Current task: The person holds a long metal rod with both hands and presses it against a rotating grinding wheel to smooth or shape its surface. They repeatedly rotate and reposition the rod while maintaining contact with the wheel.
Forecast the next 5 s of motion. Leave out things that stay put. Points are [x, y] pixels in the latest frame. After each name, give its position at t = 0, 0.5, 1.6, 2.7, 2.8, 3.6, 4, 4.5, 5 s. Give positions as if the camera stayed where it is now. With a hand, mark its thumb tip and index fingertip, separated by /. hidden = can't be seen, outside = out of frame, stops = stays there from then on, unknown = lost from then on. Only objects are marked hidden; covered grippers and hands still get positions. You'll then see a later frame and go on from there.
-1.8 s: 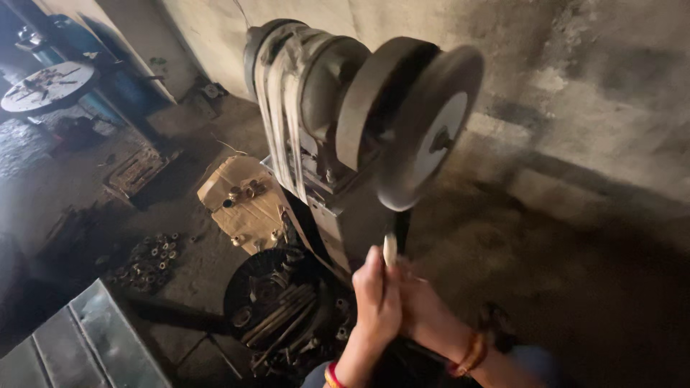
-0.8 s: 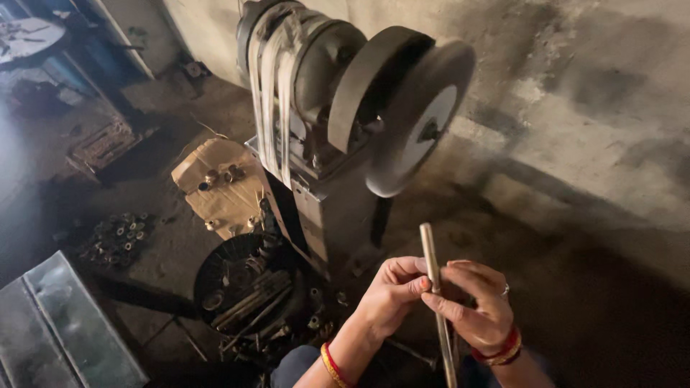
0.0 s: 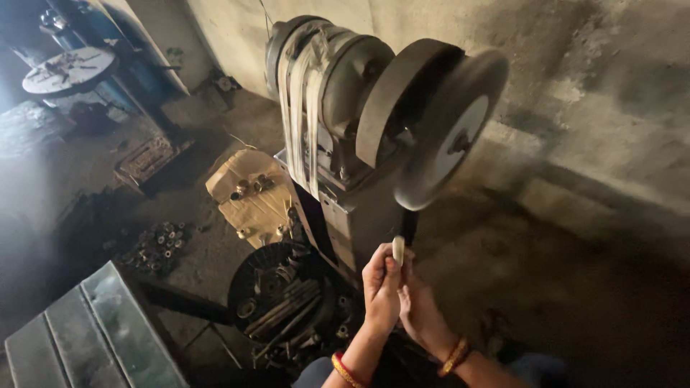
shiny brass threaded rod: [398, 269] [398, 255] [392, 275] [433, 239] [432, 225] [427, 227] [433, 230] stops
left hand: [394, 255]/[408, 254] [396, 244]/[406, 246] [377, 245]/[396, 248] [364, 210]/[373, 199] [363, 198]/[370, 188] [364, 186]/[371, 179] [370, 187]/[379, 185] [366, 186]/[377, 183] [365, 184]/[376, 183]
right hand: [399, 277]/[396, 258] [390, 310]/[381, 299] [394, 329]/[396, 334] [481, 265]/[486, 248] [476, 252]/[483, 235] [458, 258]/[470, 244] [462, 258]/[473, 248] [457, 258]/[471, 241] [457, 254]/[472, 243]

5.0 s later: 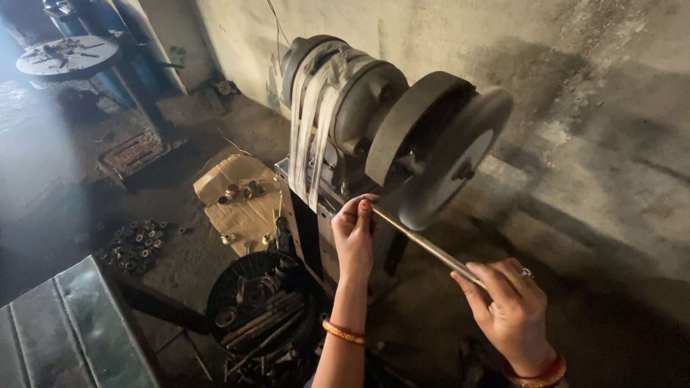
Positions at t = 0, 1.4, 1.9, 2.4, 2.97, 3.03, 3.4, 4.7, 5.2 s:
shiny brass threaded rod: [433, 249] [435, 250] [438, 248] [433, 248] [427, 243] [426, 243] [432, 248] [447, 259] [449, 260]
left hand: [367, 199]/[378, 198] [366, 198]/[380, 201] [366, 198]/[379, 202] [361, 197]/[376, 202] [358, 197]/[373, 203] [357, 197]/[372, 203] [362, 197]/[374, 200] [378, 207]/[392, 213] [379, 207]/[385, 218]
right hand: [455, 276]/[470, 265] [455, 273]/[471, 265] [461, 270]/[468, 265] [456, 274]/[471, 264] [452, 263]/[462, 258] [452, 262]/[461, 257] [450, 272]/[462, 257] [471, 284]/[481, 271] [475, 288]/[481, 274]

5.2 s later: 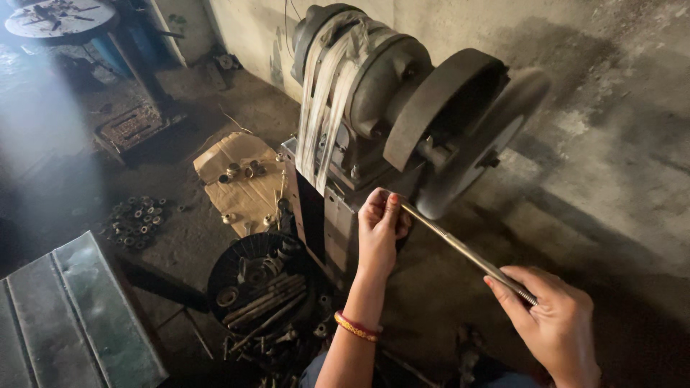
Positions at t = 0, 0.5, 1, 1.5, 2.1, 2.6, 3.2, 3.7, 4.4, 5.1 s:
shiny brass threaded rod: [466, 251] [459, 249] [468, 255] [465, 252] [453, 242] [457, 244] [450, 238] [427, 224] [491, 339] outside
left hand: [394, 193]/[399, 205] [390, 190]/[392, 204] [396, 193]/[396, 209] [396, 193]/[400, 206] [387, 186]/[391, 199] [389, 187]/[395, 195] [382, 187]/[391, 192] [358, 180]/[373, 183] [407, 313]/[420, 298] outside
right hand: [492, 281]/[500, 267] [483, 278]/[487, 270] [492, 282]/[504, 274] [494, 283]/[498, 273] [483, 270]/[484, 266] [481, 272]/[487, 263] [480, 259]/[492, 256] [449, 241]/[466, 236] [522, 358]/[541, 346] outside

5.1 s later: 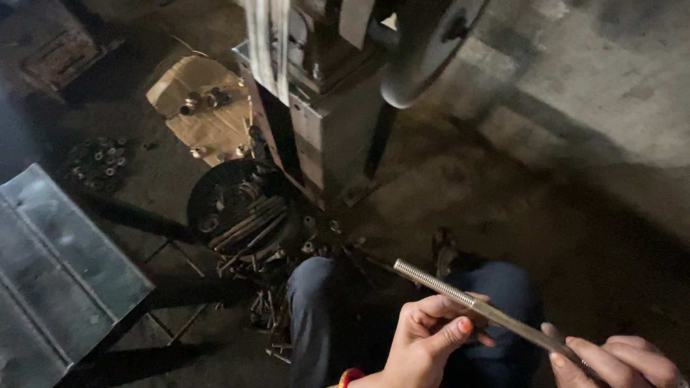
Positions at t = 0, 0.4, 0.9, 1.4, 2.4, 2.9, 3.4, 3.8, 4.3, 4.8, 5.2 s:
shiny brass threaded rod: [501, 319] [323, 234] [252, 195] hidden hidden hidden hidden hidden hidden hidden hidden
dull grey metal rod: [253, 244] [253, 244] [253, 244] [253, 244] [253, 244] [258, 240] [330, 206] [391, 162] [423, 136] [401, 126] [406, 129]
left hand: [468, 320]/[482, 299] [329, 235]/[335, 226] [257, 182]/[256, 184] [163, 111]/[120, 97] [284, 318]/[262, 322] [248, 233]/[242, 223] [314, 218]/[320, 197] [342, 164]/[336, 134] [346, 100]/[347, 91] [327, 81]/[330, 74] [337, 78]/[340, 72]
right hand: [550, 347]/[555, 350] [367, 283]/[372, 251] [385, 247]/[381, 223] [376, 254]/[373, 230] [444, 334]/[439, 300] [429, 301]/[420, 282] [386, 214]/[383, 181] [455, 167]/[449, 157] [474, 162]/[479, 143] [436, 146]/[445, 135] [441, 152]/[455, 141]

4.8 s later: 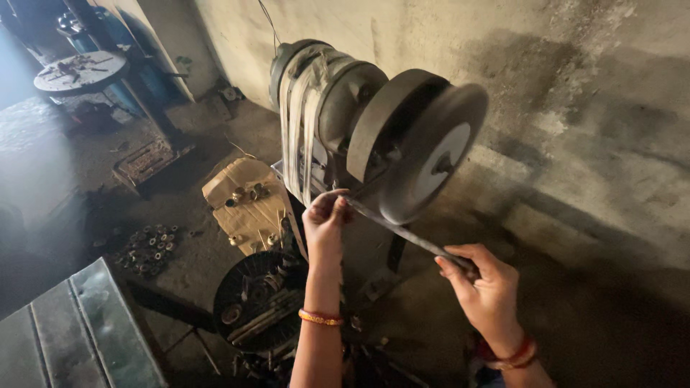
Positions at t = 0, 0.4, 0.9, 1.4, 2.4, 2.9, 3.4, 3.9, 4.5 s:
dull grey metal rod: [410, 236] [413, 240] [411, 238] [426, 246] [425, 251] [404, 233] [413, 238] [403, 232] [394, 226]
left hand: [343, 197]/[346, 191] [351, 195]/[354, 189] [350, 197]/[353, 193] [361, 201]/[364, 203] [363, 202]/[369, 202] [336, 193]/[346, 193] [346, 193]/[355, 191] [335, 189]/[344, 186] [327, 186]/[340, 188]
right hand: [441, 259]/[448, 249] [445, 267]/[457, 257] [441, 261]/[450, 258] [460, 274]/[466, 274] [465, 287]/[474, 276] [441, 260]/[449, 245] [443, 265]/[454, 249] [431, 256]/[448, 249] [421, 247]/[436, 244]

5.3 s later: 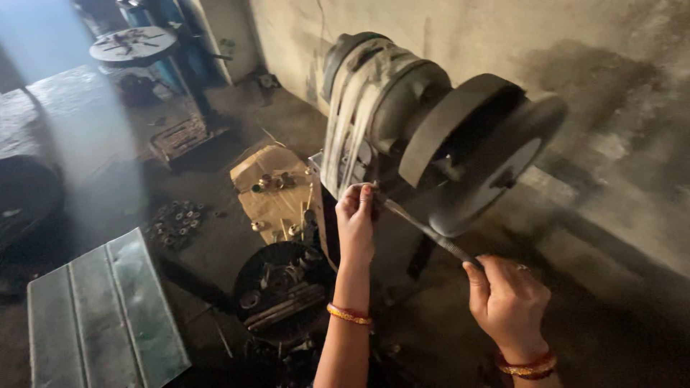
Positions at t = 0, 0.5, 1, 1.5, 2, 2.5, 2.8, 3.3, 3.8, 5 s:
dull grey metal rod: [428, 231] [463, 258] [456, 257] [446, 248] [447, 251] [463, 262] [458, 262] [444, 249] [429, 238] [440, 244]
left hand: [368, 184]/[376, 188] [401, 208]/[407, 215] [394, 203]/[401, 210] [388, 196]/[395, 206] [390, 198]/[394, 211] [405, 208]/[409, 223] [400, 206]/[405, 220] [385, 197]/[391, 211] [368, 191]/[376, 205] [380, 194]/[385, 209]
right hand: [469, 260]/[479, 263] [515, 295]/[524, 297] [506, 298]/[515, 301] [490, 287]/[500, 291] [496, 291]/[506, 295] [518, 306]/[524, 311] [511, 307]/[518, 312] [492, 287]/[502, 295] [476, 270]/[485, 277] [487, 277]/[494, 284]

